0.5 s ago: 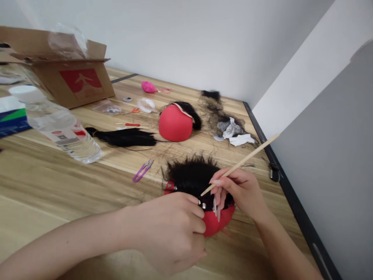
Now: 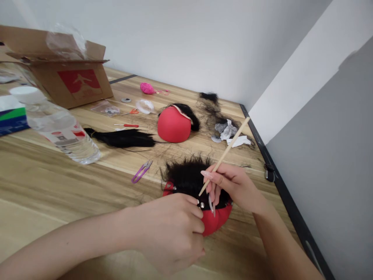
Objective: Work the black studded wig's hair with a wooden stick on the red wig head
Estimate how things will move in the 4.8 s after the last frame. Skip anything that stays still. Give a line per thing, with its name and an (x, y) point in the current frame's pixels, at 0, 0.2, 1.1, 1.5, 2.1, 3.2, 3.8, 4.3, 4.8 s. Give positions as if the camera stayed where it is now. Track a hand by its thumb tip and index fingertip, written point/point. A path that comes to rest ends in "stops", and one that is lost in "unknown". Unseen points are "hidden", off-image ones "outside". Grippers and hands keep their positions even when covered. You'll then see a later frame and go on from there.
wooden stick: (224, 156) (214, 154) (209, 156) (215, 155) (220, 158) stops
left hand: (197, 254)/(183, 251) (197, 255)/(183, 252) (200, 253)/(184, 252) (200, 259)/(184, 257) (198, 256)/(185, 253) (202, 251)/(187, 250) (204, 257)/(186, 250) (191, 250)/(184, 254) (188, 254)/(184, 256)
right hand: (203, 173)/(206, 186) (197, 170)/(205, 188) (194, 166)/(209, 185) (201, 165)/(206, 181) (202, 173)/(201, 185) (201, 177)/(199, 187) (199, 177)/(201, 179) stops

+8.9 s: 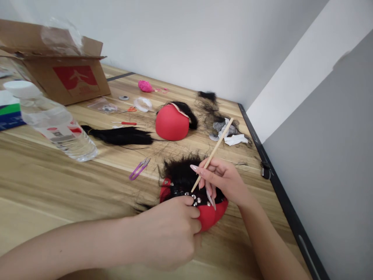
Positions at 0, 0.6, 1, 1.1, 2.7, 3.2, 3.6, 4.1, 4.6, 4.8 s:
wooden stick: (212, 155) (214, 156) (214, 155) (212, 155) (221, 154) (233, 148) (245, 144) (284, 176) (261, 206) (260, 216)
right hand: (195, 170)/(196, 174) (197, 170)/(197, 174) (198, 170)/(198, 174) (196, 169)/(199, 176) (205, 160)/(206, 168) (216, 151)/(217, 158) (224, 146)/(224, 149) (229, 157)/(221, 161) (212, 189)/(202, 174) (205, 192)/(199, 186)

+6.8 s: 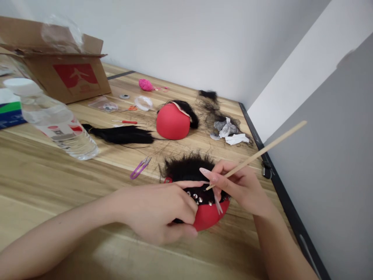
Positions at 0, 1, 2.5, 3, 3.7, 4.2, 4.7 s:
wooden stick: (256, 156) (245, 158) (256, 165) (256, 165) (247, 162) (248, 163) (250, 164)
right hand: (205, 176)/(212, 188) (200, 183)/(206, 188) (203, 189)/(209, 198) (201, 189)/(207, 198) (199, 182)/(206, 190) (199, 184)/(206, 193) (198, 184)/(204, 193)

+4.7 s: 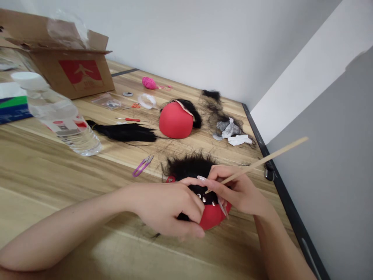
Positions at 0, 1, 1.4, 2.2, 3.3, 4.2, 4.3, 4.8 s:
wooden stick: (256, 165) (254, 163) (254, 163) (249, 159) (259, 161) (319, 188) (323, 195) (284, 176)
right hand: (203, 184)/(209, 193) (202, 183)/(209, 191) (203, 181)/(209, 190) (203, 176)/(208, 188) (209, 179)/(215, 191) (255, 181)/(259, 193) (252, 183)/(255, 195) (211, 187)/(216, 197)

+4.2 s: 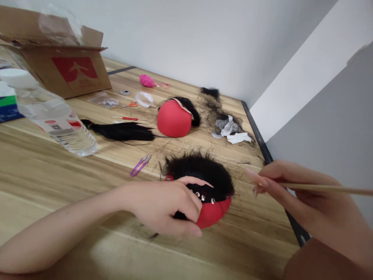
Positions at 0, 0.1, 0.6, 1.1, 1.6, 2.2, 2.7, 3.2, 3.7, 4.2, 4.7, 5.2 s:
wooden stick: (321, 188) (324, 195) (283, 175) (284, 180) (288, 189) (282, 182) (283, 181) (284, 182) (284, 181) (285, 181) (274, 174) (274, 172)
left hand: (200, 241)/(179, 232) (200, 241)/(178, 231) (201, 240)/(176, 228) (200, 241)/(177, 228) (204, 241)/(178, 230) (200, 240)/(176, 229) (201, 241)/(177, 228) (200, 240)/(177, 228) (202, 240)/(176, 224) (201, 241)/(177, 228) (200, 240)/(177, 227) (202, 238)/(177, 233)
right hand: (254, 180)/(258, 192) (251, 183)/(254, 196) (209, 187)/(214, 197) (205, 190)/(212, 200) (206, 188)/(212, 201) (207, 192)/(213, 198) (204, 193)/(213, 199) (206, 189)/(213, 198) (206, 186)/(212, 199) stops

